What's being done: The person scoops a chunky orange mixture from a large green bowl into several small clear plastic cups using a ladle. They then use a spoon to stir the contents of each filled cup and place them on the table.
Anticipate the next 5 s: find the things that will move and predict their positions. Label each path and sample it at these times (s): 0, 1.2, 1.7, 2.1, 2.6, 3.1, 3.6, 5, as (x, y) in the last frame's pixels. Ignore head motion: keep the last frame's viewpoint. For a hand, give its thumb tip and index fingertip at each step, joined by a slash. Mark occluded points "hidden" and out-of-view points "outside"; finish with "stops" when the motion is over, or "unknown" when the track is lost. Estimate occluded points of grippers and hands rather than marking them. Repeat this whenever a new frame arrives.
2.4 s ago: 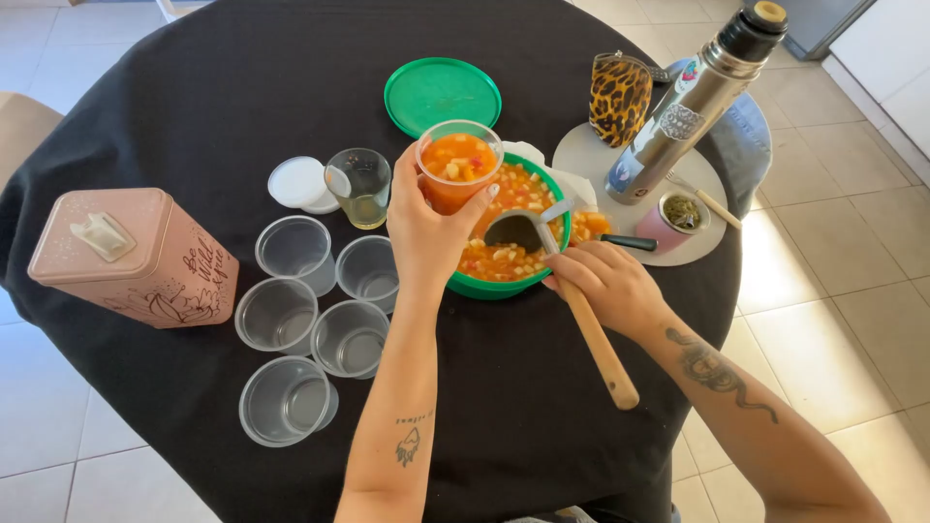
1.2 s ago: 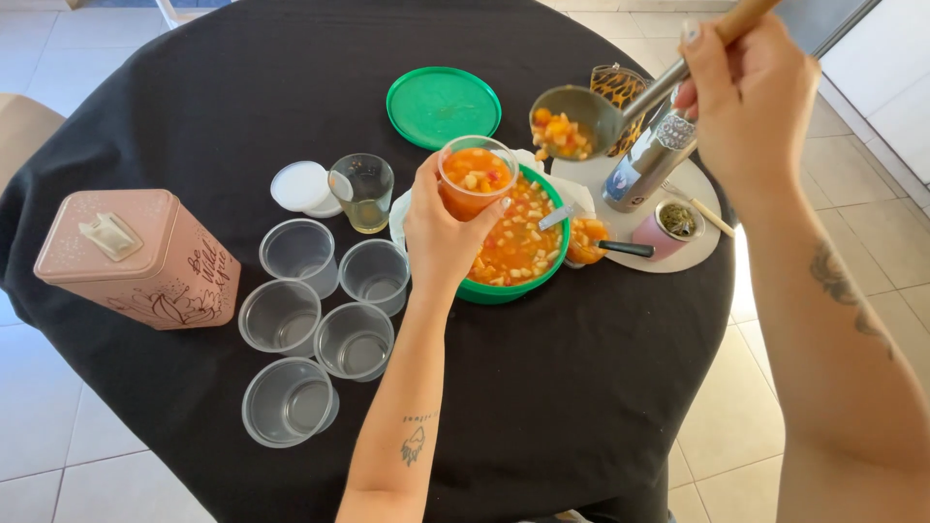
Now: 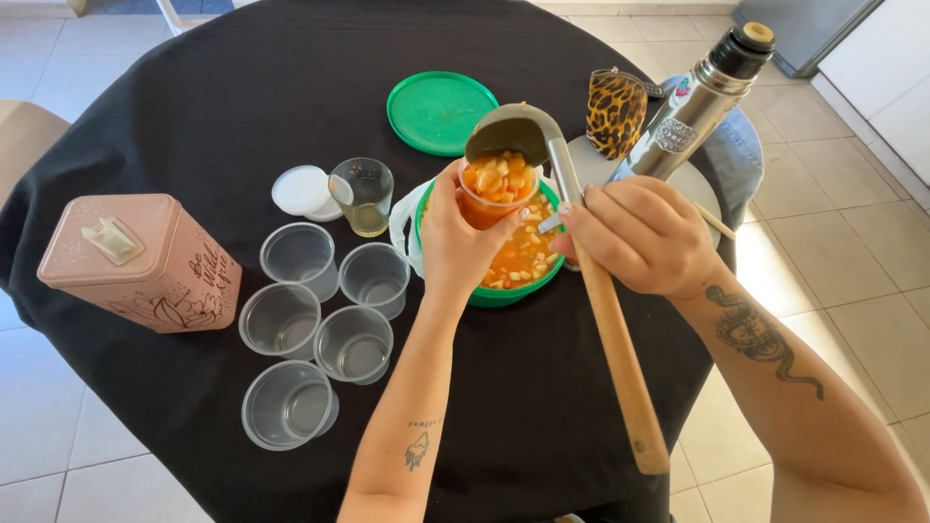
clear plastic cup of orange mixture: (496, 189) (486, 225) (490, 352) (484, 359) stops
ladle with wooden handle: (584, 240) (664, 255) (638, 288) (624, 284) (620, 291) (600, 298) (577, 305) (586, 321)
left hand: (522, 212)/(470, 160) (524, 264)/(465, 194) (522, 390)/(470, 323) (515, 401)/(459, 328) (488, 449)/(423, 378) (454, 462)/(448, 491) (459, 464)/(441, 501) (459, 471)/(429, 515)
right hand: (553, 227)/(563, 210) (624, 228)/(629, 228) (599, 254)/(606, 253) (601, 259)/(608, 252) (601, 263)/(607, 256) (576, 280)/(584, 267) (548, 289)/(546, 287) (572, 313)/(575, 305)

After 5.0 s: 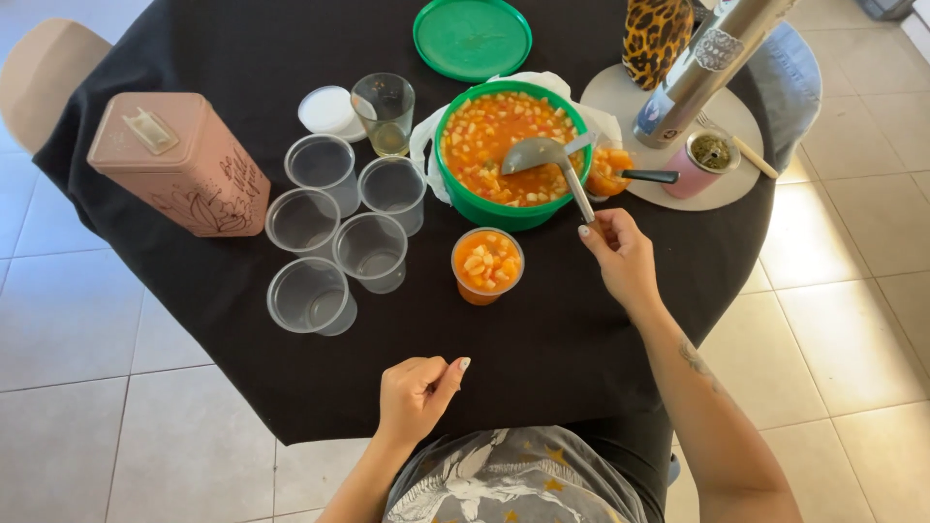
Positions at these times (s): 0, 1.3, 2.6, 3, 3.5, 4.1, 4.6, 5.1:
metal spoon: (577, 144) (584, 70) (545, 253) (547, 279) (555, 274) (564, 244) (550, 241) (578, 245)
left hand: (461, 362)/(431, 399) (459, 358)/(428, 394) (462, 357)/(426, 391) (463, 357)/(427, 391) (462, 356)/(426, 390) (464, 357)/(426, 390) (463, 356)/(426, 390) (496, 310)/(438, 227)
right hand: (584, 229)/(588, 223) (606, 52)/(592, 58) (594, 272)/(588, 266) (596, 293)/(582, 291) (605, 284)/(597, 284) (620, 244)/(614, 236) (601, 227)/(593, 230) (642, 241)/(617, 241)

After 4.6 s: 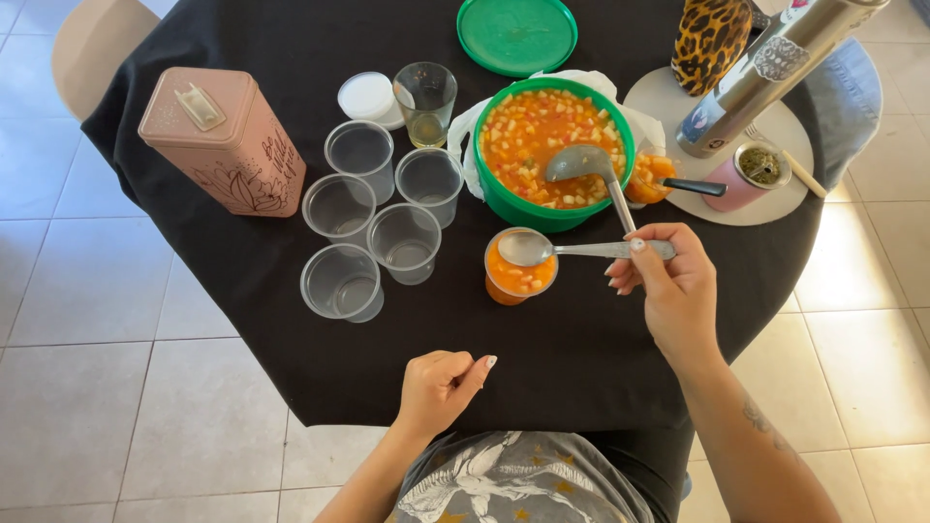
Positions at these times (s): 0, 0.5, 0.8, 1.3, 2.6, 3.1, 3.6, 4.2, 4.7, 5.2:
clear plastic cup of orange mixture: (520, 267) (520, 267) (519, 271) (521, 269) (513, 251) (515, 240) stops
metal spoon: (586, 250) (615, 257) (602, 272) (590, 272) (589, 247) (617, 184) (578, 171) (576, 238) stops
left hand: (487, 359)/(447, 390) (525, 316)/(472, 228) (542, 303)/(481, 213) (552, 304)/(487, 220) (543, 277)/(479, 202) stops
right hand: (641, 241)/(632, 242) (686, 258)/(658, 256) (682, 270)/(653, 273) (653, 268)/(628, 272) (663, 236)/(642, 242) (692, 174)/(673, 178) (614, 178)/(599, 179) (641, 218)/(620, 224) (630, 226)/(608, 232) (641, 221)/(623, 225)

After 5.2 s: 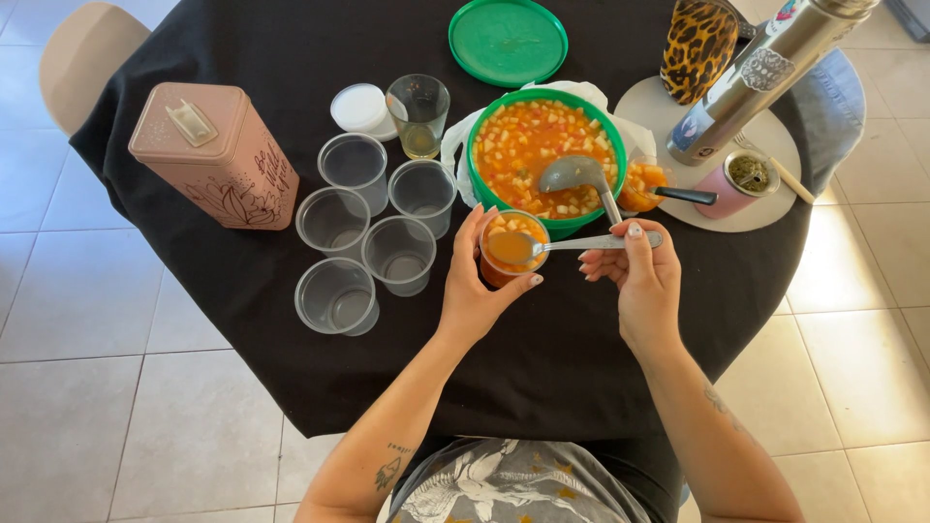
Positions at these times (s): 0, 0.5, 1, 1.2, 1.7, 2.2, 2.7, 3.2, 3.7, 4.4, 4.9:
metal spoon: (574, 244) (579, 242) (605, 192) (597, 174) (588, 196) (559, 266) (580, 241) (575, 246) (578, 238) (597, 168) (576, 199)
right hand: (639, 228)/(620, 232) (645, 225)/(627, 230) (672, 177)/(656, 180) (660, 163)/(643, 163) (634, 210)/(619, 208) (584, 293)/(573, 284) (642, 229)/(621, 232) (634, 231)/(612, 237) (643, 221)/(624, 226) (659, 156)/(644, 155) (607, 214)/(593, 210)

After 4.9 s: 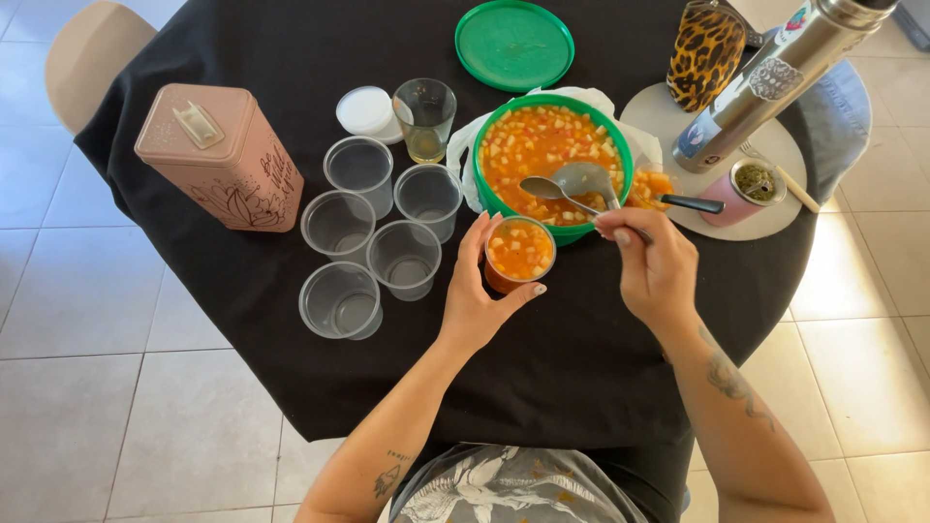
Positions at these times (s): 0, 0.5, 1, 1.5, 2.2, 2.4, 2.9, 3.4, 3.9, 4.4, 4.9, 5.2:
clear plastic cup of orange mixture: (519, 254) (517, 254) (518, 254) (520, 253) (519, 255) (519, 257) (518, 259) (551, 262) (550, 266) (544, 267) stops
metal spoon: (586, 208) (572, 270) (602, 234) (576, 222) (596, 240) (618, 212) (674, 193) (701, 255) stops
left hand: (545, 288)/(485, 212) (545, 287)/(486, 212) (546, 288)/(487, 213) (542, 287)/(486, 209) (543, 288)/(484, 212) (542, 287)/(481, 212) (535, 293)/(486, 211) (568, 286)/(536, 205) (538, 313)/(567, 198) (543, 299)/(558, 192) (546, 298)/(554, 194) (526, 310)/(572, 199)
right hand: (617, 223)/(603, 218) (599, 289)/(585, 286) (668, 232)/(643, 232) (625, 186)/(603, 193) (659, 242)/(636, 241) (691, 210)/(670, 209) (749, 211)/(732, 203) (734, 293)/(725, 278) (736, 300)/(728, 283) (726, 297)/(722, 280) stops

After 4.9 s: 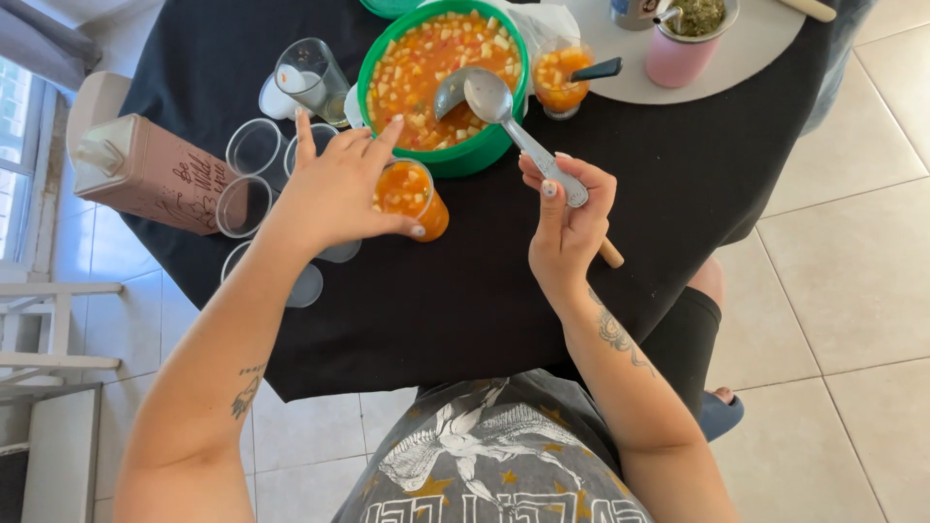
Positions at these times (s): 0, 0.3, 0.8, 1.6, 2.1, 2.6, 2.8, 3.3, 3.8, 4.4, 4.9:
clear plastic cup of orange mixture: (411, 199) (408, 202) (399, 204) (383, 213) (383, 214) (336, 205) (252, 186) (87, 174) (141, 182) (278, 202) (366, 210)
metal spoon: (525, 141) (527, 142) (525, 143) (518, 146) (467, 145) (433, 163) (432, 170) (434, 167) (435, 167) (429, 156) (500, 58)
left hand: (416, 232)/(398, 120) (397, 249)/(410, 120) (384, 239)/(416, 123) (421, 259)/(303, 190) (422, 227)/(361, 188) (372, 227)/(311, 152) (280, 216)/(229, 102) (24, 223)/(68, 56) (95, 224)/(130, 76) (300, 235)/(263, 133) (396, 249)/(353, 173)
right hand: (553, 182)/(558, 162) (556, 183)/(560, 164) (555, 184)/(559, 164) (552, 186)/(557, 168) (502, 180)/(506, 163) (464, 191)/(468, 177) (460, 196)/(464, 180) (463, 198)/(468, 178) (465, 197)/(468, 178) (467, 187)/(475, 167) (551, 72)/(555, 61)

